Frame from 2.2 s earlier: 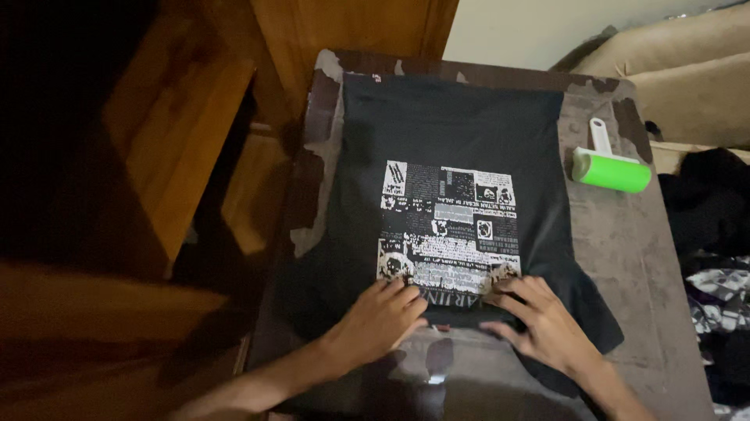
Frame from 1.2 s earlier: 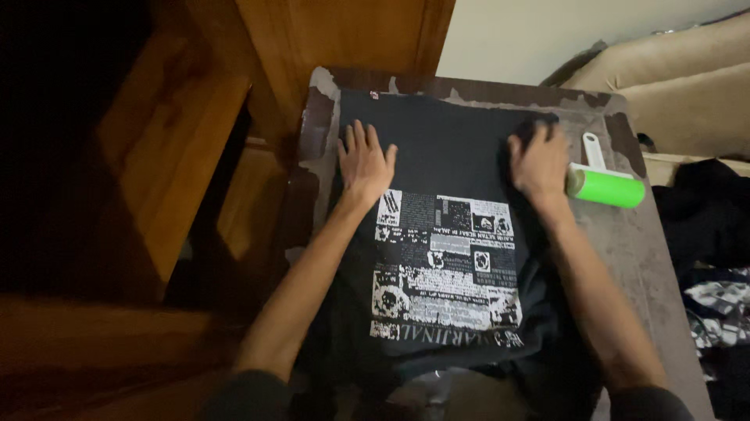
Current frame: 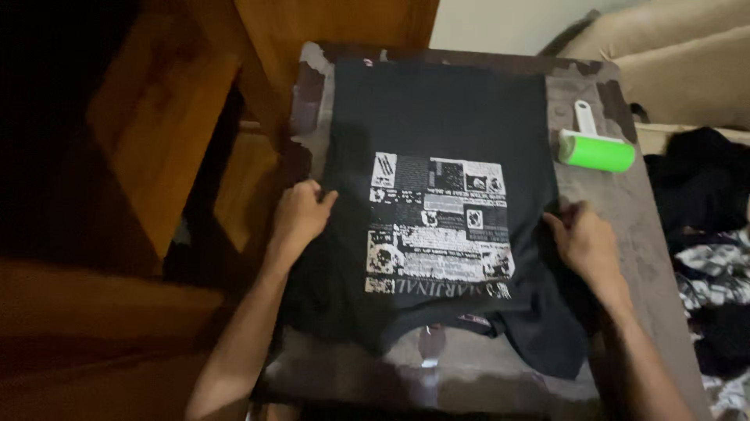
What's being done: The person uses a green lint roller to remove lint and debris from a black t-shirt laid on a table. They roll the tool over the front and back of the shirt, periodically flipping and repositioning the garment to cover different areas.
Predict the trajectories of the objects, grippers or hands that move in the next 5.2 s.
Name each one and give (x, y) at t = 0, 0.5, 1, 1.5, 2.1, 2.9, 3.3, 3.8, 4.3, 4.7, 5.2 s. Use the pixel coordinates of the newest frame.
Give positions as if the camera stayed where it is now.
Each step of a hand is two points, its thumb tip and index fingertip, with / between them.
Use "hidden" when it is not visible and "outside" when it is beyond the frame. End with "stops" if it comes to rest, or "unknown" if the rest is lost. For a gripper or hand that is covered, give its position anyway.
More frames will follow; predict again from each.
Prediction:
green lint roller with white handle: (595, 145) (595, 145) (595, 145) (595, 145) (597, 154) (460, 236) (454, 160) (457, 231) (449, 185) (451, 230) (448, 177)
left hand: (335, 194)/(319, 196) (330, 226)/(310, 237) (332, 228)/(306, 198) (435, 232)/(422, 190) (434, 231)/(418, 187) (412, 217)/(397, 180) (413, 219)/(397, 181) (411, 220)/(395, 182) (401, 218)/(384, 178) (372, 215)/(357, 176) (366, 211)/(357, 179)
right hand: (551, 216)/(572, 214) (553, 250)/(572, 263) (566, 227)/(585, 227) (466, 217)/(474, 181) (587, 130)/(605, 126) (486, 268)/(467, 243) (479, 191)/(455, 167) (481, 264)/(465, 251) (475, 221)/(456, 199) (473, 267)/(462, 250) (469, 201)/(455, 188)

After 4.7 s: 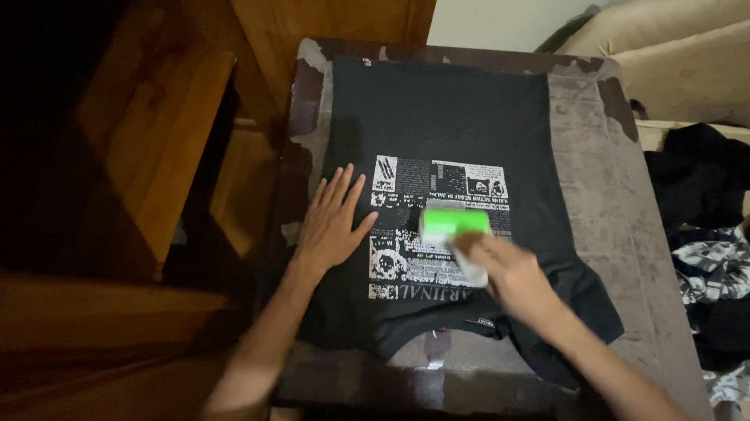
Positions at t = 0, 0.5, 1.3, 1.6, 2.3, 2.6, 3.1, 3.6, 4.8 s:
green lint roller with white handle: (456, 230) (453, 176) (434, 136) (435, 243) (411, 155) (402, 256) (399, 138) (399, 248) (379, 150)
left hand: (374, 215)/(359, 175) (368, 211)/(358, 177) (363, 208)/(354, 177) (357, 204)/(353, 176) (350, 200)/(352, 177) (346, 198)/(352, 177) (342, 199)/(350, 176) (335, 190)/(322, 178) (335, 187)/(328, 184)
right hand: (477, 267)/(466, 250) (473, 201)/(459, 187) (452, 157)/(439, 143) (455, 277)/(445, 263) (431, 186)/(413, 169) (425, 287)/(405, 268) (413, 149)/(405, 143) (427, 280)/(408, 266) (400, 169)/(387, 160)

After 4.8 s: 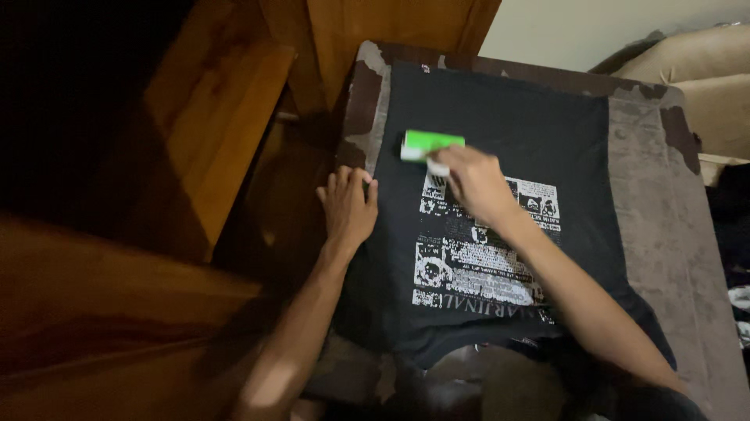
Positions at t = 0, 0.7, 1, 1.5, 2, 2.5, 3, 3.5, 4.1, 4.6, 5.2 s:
green lint roller with white handle: (432, 151) (418, 234) (436, 127) (419, 280) (442, 143) (445, 253) (457, 169) (479, 213) (471, 239) (537, 140) (526, 243)
right hand: (446, 171)/(434, 161) (453, 260)/(423, 255) (447, 147)/(432, 134) (438, 319)/(418, 291) (455, 158)/(444, 147) (474, 289)/(459, 276) (481, 186)/(463, 175) (499, 251)/(483, 229) (487, 283)/(477, 256) (551, 157)/(542, 145) (551, 286)/(542, 263)

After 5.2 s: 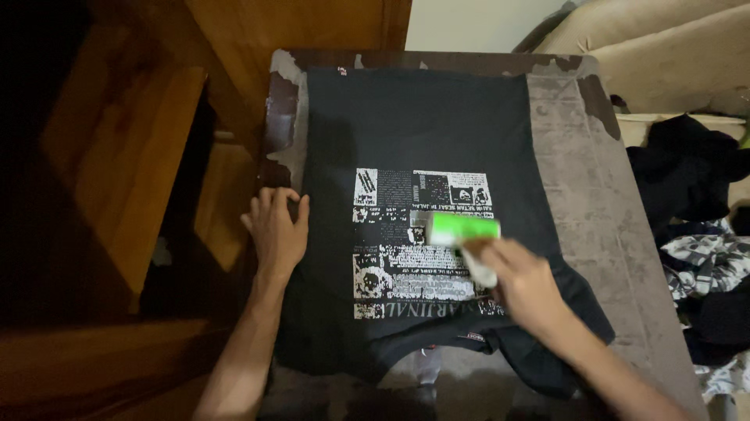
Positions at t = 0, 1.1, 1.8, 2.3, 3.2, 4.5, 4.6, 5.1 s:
green lint roller with white handle: (464, 237) (500, 163) (518, 249) (511, 118) (500, 225) (498, 116) (496, 105) (492, 255)
left hand: (306, 200)/(296, 201) (306, 199)/(296, 199) (305, 199)/(296, 200) (304, 201)/(294, 201) (351, 218)/(341, 188) stops
right hand: (494, 277)/(480, 256) (527, 185)/(509, 170) (554, 284)/(544, 261) (530, 126)/(519, 115) (538, 256)/(533, 242) (512, 128)/(505, 119) (509, 109)/(501, 103) (525, 284)/(509, 264)

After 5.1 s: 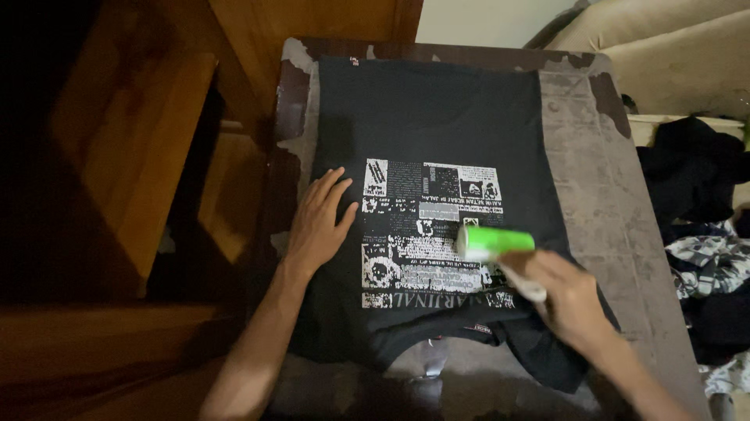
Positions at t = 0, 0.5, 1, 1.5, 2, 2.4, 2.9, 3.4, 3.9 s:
green lint roller with white handle: (498, 251) (484, 129) (479, 260) (457, 143) (460, 240) (542, 189) (382, 194) (530, 195) (369, 181)
left hand: (356, 205)/(348, 180) (355, 205)/(348, 179) (353, 203)/(347, 178) (335, 193)/(317, 173) (316, 186)/(308, 191) (316, 186)/(307, 190) (317, 185)/(308, 194) (319, 190)/(313, 205) (316, 190)/(309, 192)
right hand: (530, 281)/(515, 260) (497, 150)/(487, 134) (504, 293)/(491, 273) (473, 166)/(460, 149) (478, 266)/(463, 251) (577, 177)/(572, 171) (404, 179)/(400, 175) (563, 187)/(561, 181) (387, 168)/(387, 166)

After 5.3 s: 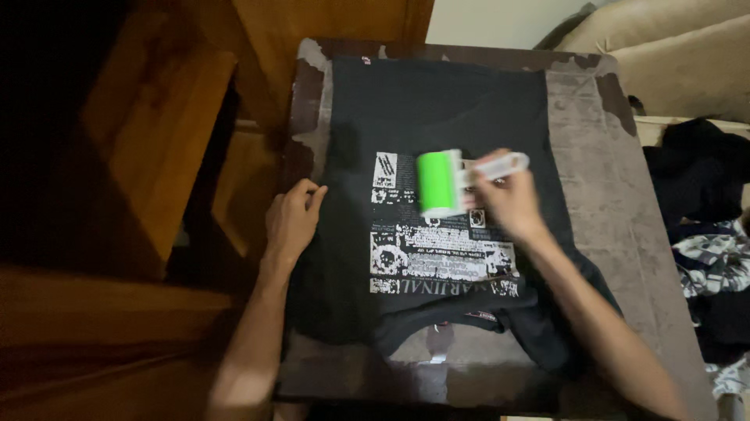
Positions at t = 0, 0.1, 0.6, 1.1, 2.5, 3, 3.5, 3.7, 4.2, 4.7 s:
green lint roller with white handle: (452, 180) (507, 186) (440, 190) (463, 193) (566, 203) (374, 235) (536, 233) (508, 228) (409, 215) (531, 221)
left hand: (324, 189)/(317, 195) (326, 189)/(319, 196) (327, 189)/(320, 198) (326, 189)/(320, 197) (325, 186)/(317, 199) (325, 186)/(319, 196) (327, 200)/(311, 205) (331, 214)/(316, 213) (326, 206)/(320, 201) (326, 203)/(320, 199)
right hand: (477, 174)/(476, 171) (535, 179)/(533, 175) (464, 183)/(463, 179) (488, 188)/(490, 183) (594, 195)/(587, 192) (394, 228)/(395, 223) (567, 228)/(568, 221) (538, 226)/(539, 217) (429, 210)/(429, 205) (561, 216)/(561, 208)

